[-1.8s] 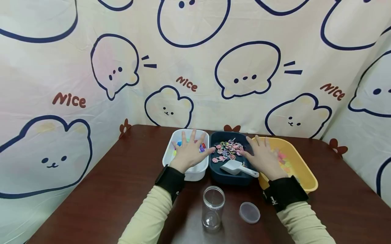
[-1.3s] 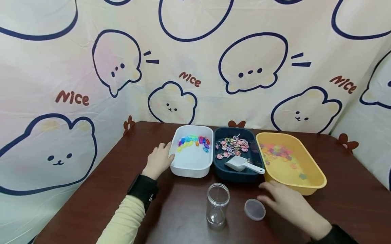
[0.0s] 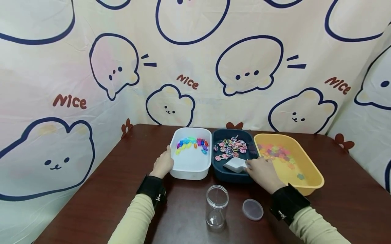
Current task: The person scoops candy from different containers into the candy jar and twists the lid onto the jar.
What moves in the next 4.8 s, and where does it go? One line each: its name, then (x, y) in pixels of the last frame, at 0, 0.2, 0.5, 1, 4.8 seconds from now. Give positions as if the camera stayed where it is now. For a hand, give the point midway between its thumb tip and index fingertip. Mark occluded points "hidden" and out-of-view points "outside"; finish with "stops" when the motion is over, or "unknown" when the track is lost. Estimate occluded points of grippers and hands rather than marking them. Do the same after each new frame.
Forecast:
white plastic scoop: (236, 165) (236, 164) (236, 158) (220, 143) hidden
right hand: (251, 168) (251, 168) (249, 158) (231, 140) unknown

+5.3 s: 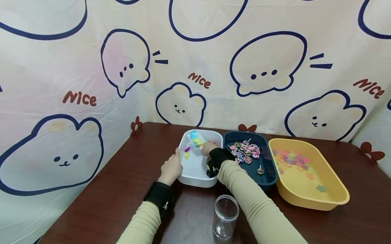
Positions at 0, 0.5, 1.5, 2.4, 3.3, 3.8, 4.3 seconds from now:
white plastic scoop: (197, 140) (194, 132) (226, 148) (280, 195) (274, 205) (278, 197) (276, 194)
clear plastic candy jar: (225, 218) (225, 218) (225, 218) (225, 218) (237, 214) (243, 209) (243, 210)
left hand: (185, 156) (185, 156) (184, 156) (193, 173) (245, 204) (253, 203) (253, 203)
right hand: (210, 151) (209, 146) (247, 159) (309, 210) (310, 217) (316, 203) (312, 201)

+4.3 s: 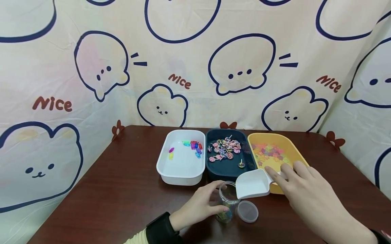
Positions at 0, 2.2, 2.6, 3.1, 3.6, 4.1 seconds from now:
white plastic scoop: (254, 184) hidden (222, 146) (221, 145) (222, 137) hidden
left hand: (234, 195) (214, 158) stops

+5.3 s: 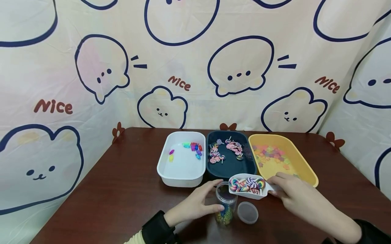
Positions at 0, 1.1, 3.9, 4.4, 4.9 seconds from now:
white plastic scoop: (249, 186) (252, 184) hidden (221, 146) (221, 145)
left hand: (230, 191) (237, 194) (214, 159) stops

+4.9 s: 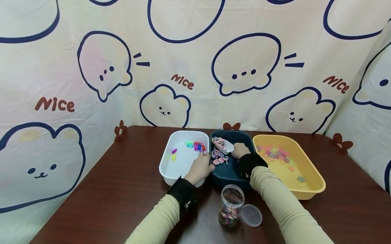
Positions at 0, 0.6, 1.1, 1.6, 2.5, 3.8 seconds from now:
white plastic scoop: (224, 146) (227, 144) (225, 143) (232, 153) (251, 181) (254, 186)
left hand: (216, 160) (217, 160) (217, 160) (217, 161) (238, 188) (243, 198)

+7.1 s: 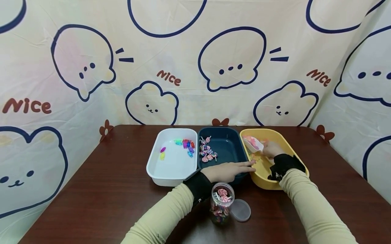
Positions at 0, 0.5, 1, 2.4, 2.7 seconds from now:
left hand: (251, 174) (245, 165) (225, 169) (235, 194) (233, 191)

